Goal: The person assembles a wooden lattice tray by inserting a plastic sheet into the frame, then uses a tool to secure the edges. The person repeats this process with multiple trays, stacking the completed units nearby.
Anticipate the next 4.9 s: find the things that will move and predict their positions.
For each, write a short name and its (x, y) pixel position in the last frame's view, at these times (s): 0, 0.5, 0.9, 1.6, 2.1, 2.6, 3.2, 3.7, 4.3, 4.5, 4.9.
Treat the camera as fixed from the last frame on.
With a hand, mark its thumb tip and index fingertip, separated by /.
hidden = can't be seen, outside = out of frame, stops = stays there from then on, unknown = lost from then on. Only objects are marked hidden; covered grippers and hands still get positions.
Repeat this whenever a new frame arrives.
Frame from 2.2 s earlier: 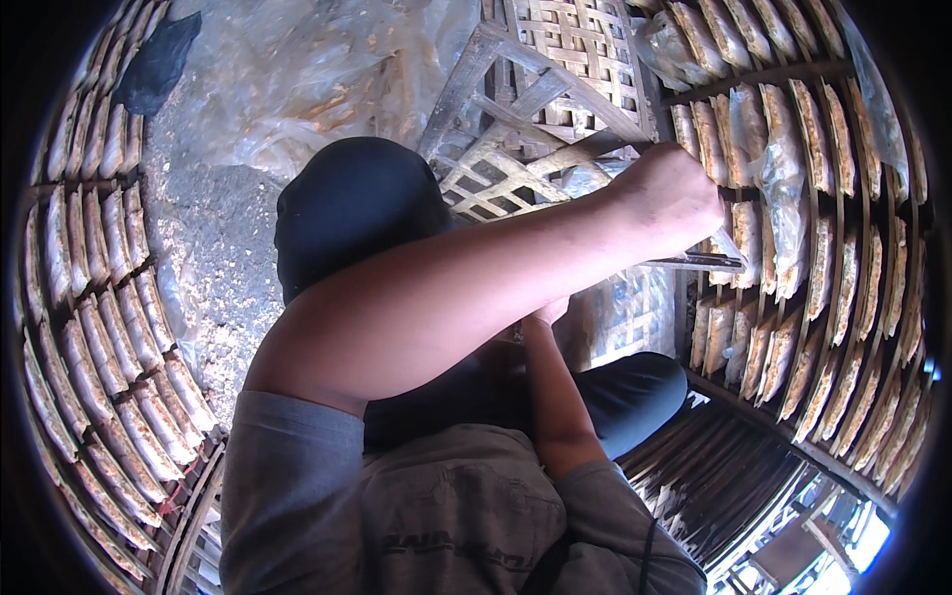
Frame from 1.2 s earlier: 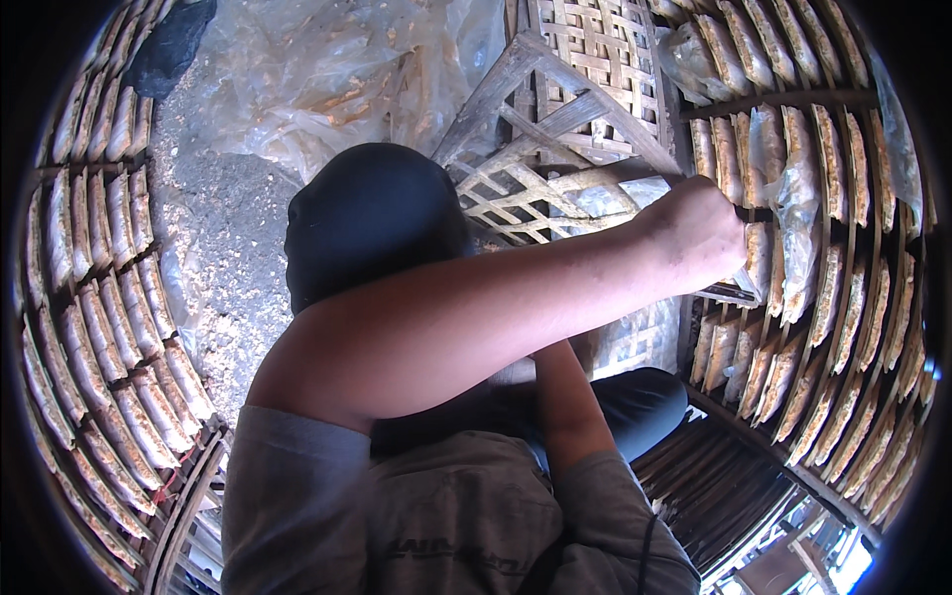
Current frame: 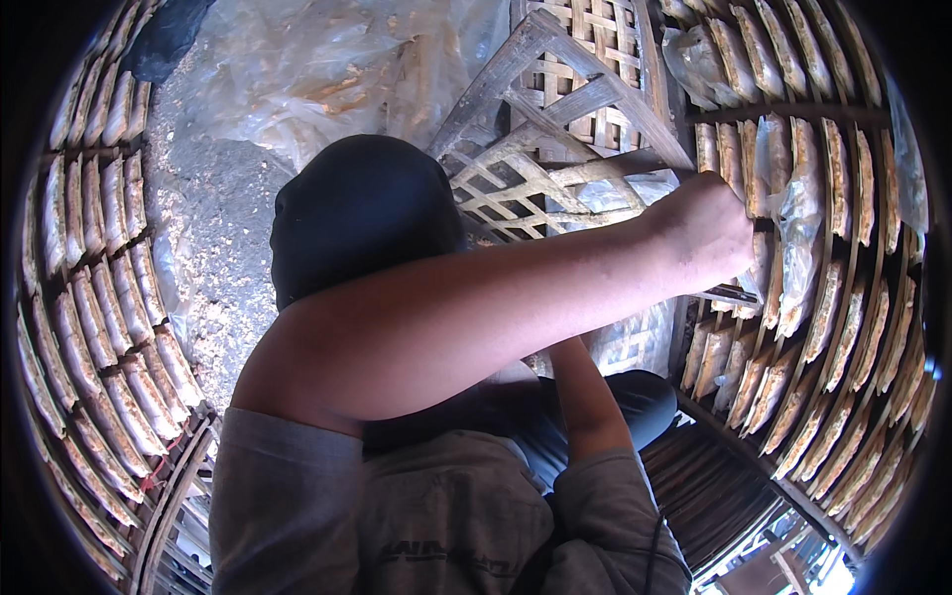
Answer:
woven bamboo lattice tray: (565, 190) (575, 196) (563, 195) (562, 188) (564, 194) (569, 185) (563, 175) (562, 167) (562, 170) (558, 168) (567, 174)
left hand: (704, 249)/(694, 250) (708, 252)/(695, 255) (707, 254)/(695, 257) (712, 248)/(703, 250) (712, 256)/(702, 259) (701, 249)/(692, 250) (702, 232)/(690, 231) (706, 232)/(694, 221) (708, 229)/(693, 222) (705, 233)/(696, 226) (710, 238)/(702, 229)
right hand: (535, 257)/(558, 245) (537, 259)/(562, 245) (540, 257)/(567, 241) (531, 259)/(562, 241) (537, 258)/(570, 238) (522, 275)/(556, 251) (585, 278)/(640, 265) (577, 286)/(619, 262) (542, 293)/(573, 263) (552, 284)/(603, 264) (540, 265)/(586, 253)

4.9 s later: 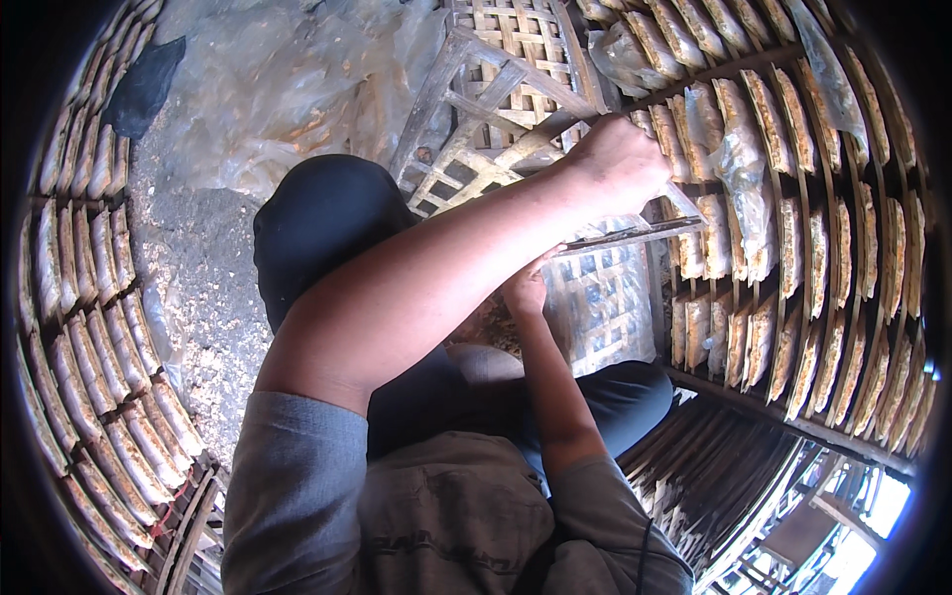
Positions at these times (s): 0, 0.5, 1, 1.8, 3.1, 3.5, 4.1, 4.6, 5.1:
woven bamboo lattice tray: (498, 161) (531, 192) (506, 179) (531, 187) (516, 186) (520, 182) (517, 173) (514, 168) (513, 162)
left hand: (634, 181)/(626, 175) (605, 167)/(604, 159) (440, 87)/(464, 63) (424, 76)/(456, 63) (421, 81)/(464, 66) (423, 75)/(461, 63) (426, 75)/(464, 62) (433, 76)/(467, 61) (433, 71)/(469, 54)
right hand: (504, 266)/(543, 244) (564, 245)/(576, 223) (617, 175)/(634, 157) (397, 167)/(427, 99) (391, 196)/(403, 168) (398, 189)/(407, 156) (393, 198)/(399, 168) (395, 195)/(407, 155) (400, 207)/(403, 168)

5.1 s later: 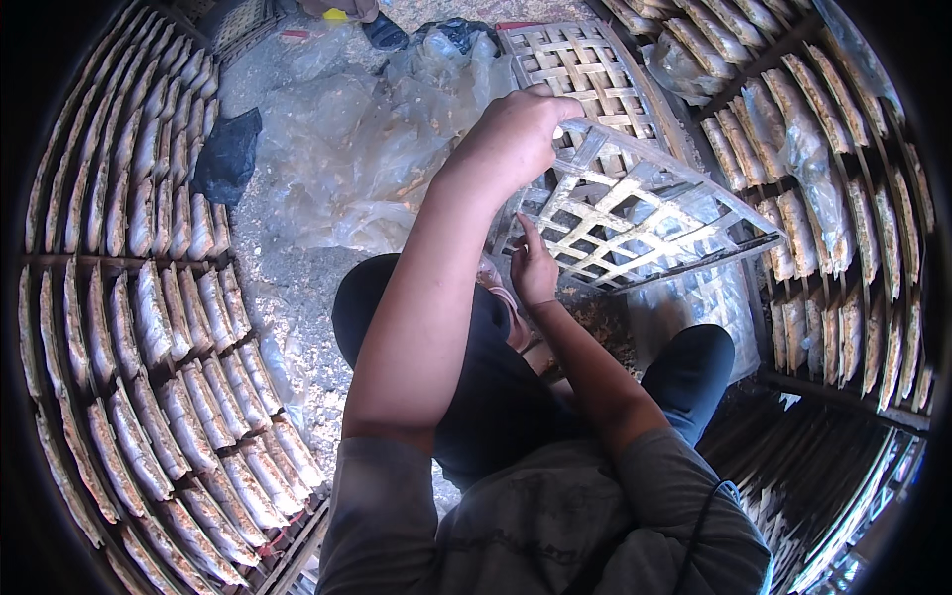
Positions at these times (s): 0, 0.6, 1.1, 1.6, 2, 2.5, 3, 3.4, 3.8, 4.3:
right hand: (522, 250)/(521, 214) (512, 258)/(520, 215) (517, 259)/(521, 218) (520, 265)/(518, 227) (515, 259)/(514, 233) (509, 250)/(518, 224) (515, 247)/(515, 232) (514, 261)/(512, 257) (513, 235)/(504, 235) (512, 231)/(508, 235)

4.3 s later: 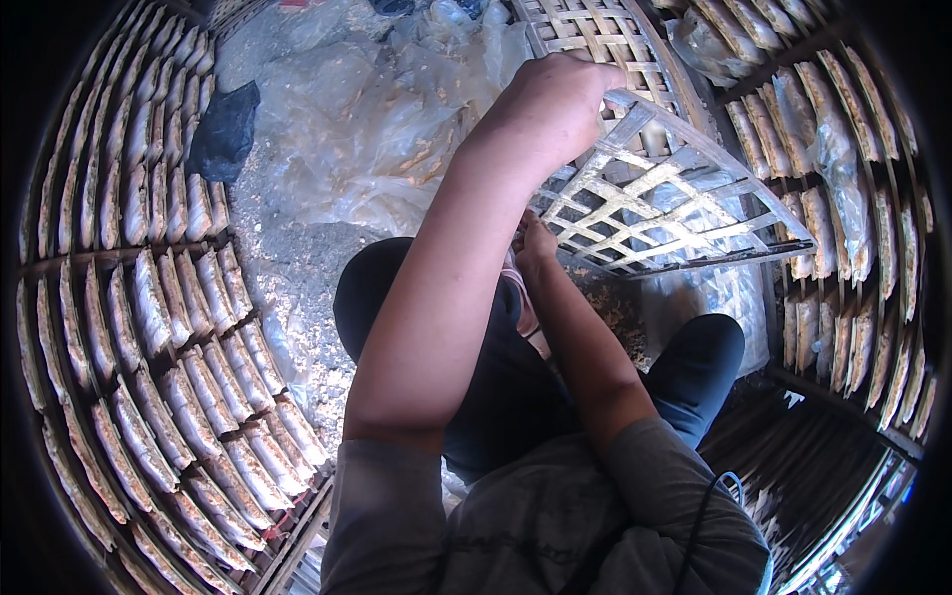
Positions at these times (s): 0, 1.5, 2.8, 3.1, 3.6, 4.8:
right hand: (525, 208)/(520, 212) (515, 236)/(526, 224) (521, 225)/(513, 220) (530, 224)/(522, 222) (518, 217)/(516, 216) (516, 238)/(524, 228)

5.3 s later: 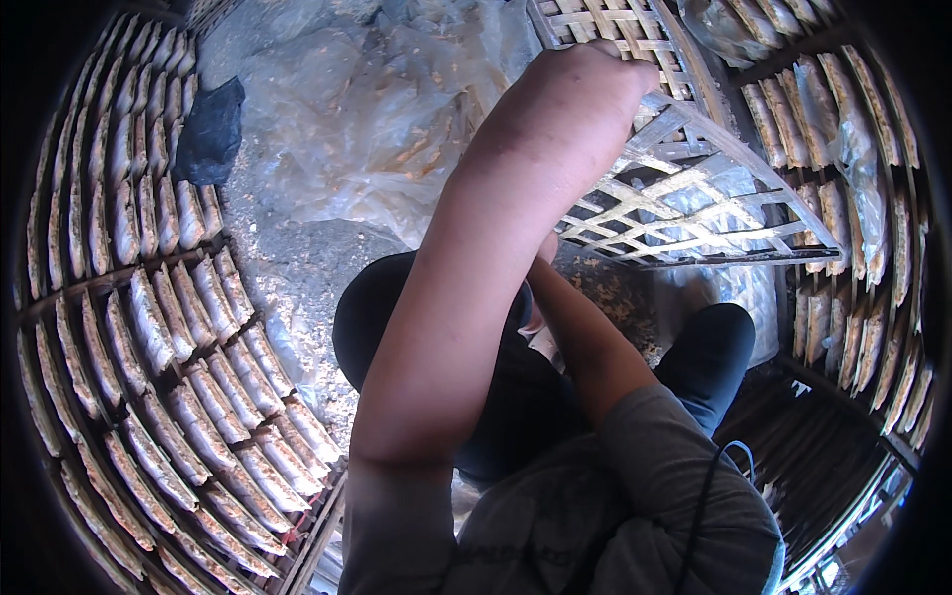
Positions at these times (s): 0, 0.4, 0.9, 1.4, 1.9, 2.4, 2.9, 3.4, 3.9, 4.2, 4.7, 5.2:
woven bamboo lattice tray: (677, 193) (684, 190) (699, 247) (611, 289) (585, 286) (619, 320) (610, 316) (601, 314) (607, 317) (598, 313) (577, 302) (574, 295)
left hand: (607, 106)/(656, 83) (606, 102)/(648, 88) (600, 113)/(638, 113) (461, 149)/(505, 149) (495, 196)/(554, 209) (525, 233)/(579, 244) (507, 233)/(563, 242) (519, 239)/(576, 249) (527, 244)/(580, 248) (518, 241)/(573, 245) (494, 235)/(550, 241) (495, 227)/(543, 234)
right hand: (526, 218)/(527, 218) (529, 218)/(522, 221) (532, 260)/(539, 264) (609, 303)/(600, 313) (621, 266)/(626, 252) (592, 180)/(583, 168) (577, 187)/(571, 176) (583, 175)/(583, 171) (571, 175)/(564, 171) (556, 168)/(548, 159) (562, 158)/(571, 169) (573, 159)/(571, 154)

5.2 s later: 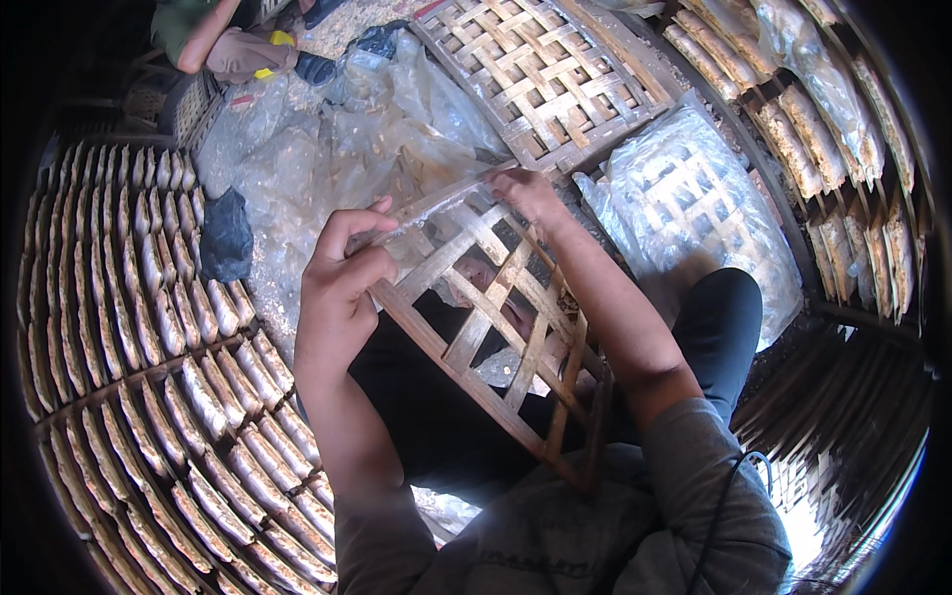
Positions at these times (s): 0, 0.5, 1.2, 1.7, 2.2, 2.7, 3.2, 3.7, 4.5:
woven bamboo lattice tray: (498, 309) (503, 315) (501, 305) (434, 331) (449, 334) (465, 331) (459, 343) (447, 338) (446, 336)
left hand: (359, 280)/(384, 276) (370, 278)/(386, 281) (366, 239)/(375, 243) (296, 247)/(286, 289) (318, 383)/(300, 388) (323, 425)/(316, 447) (348, 477)/(337, 500) (309, 457)/(301, 481) (303, 472)/(302, 493)
right hand: (488, 183)/(493, 178) (482, 190)/(480, 189) (490, 207)/(496, 199) (501, 202)/(499, 200) (518, 175)/(531, 170) (525, 162)/(529, 158) (520, 146)/(525, 147) (521, 141)/(517, 141) (515, 125)/(518, 125)

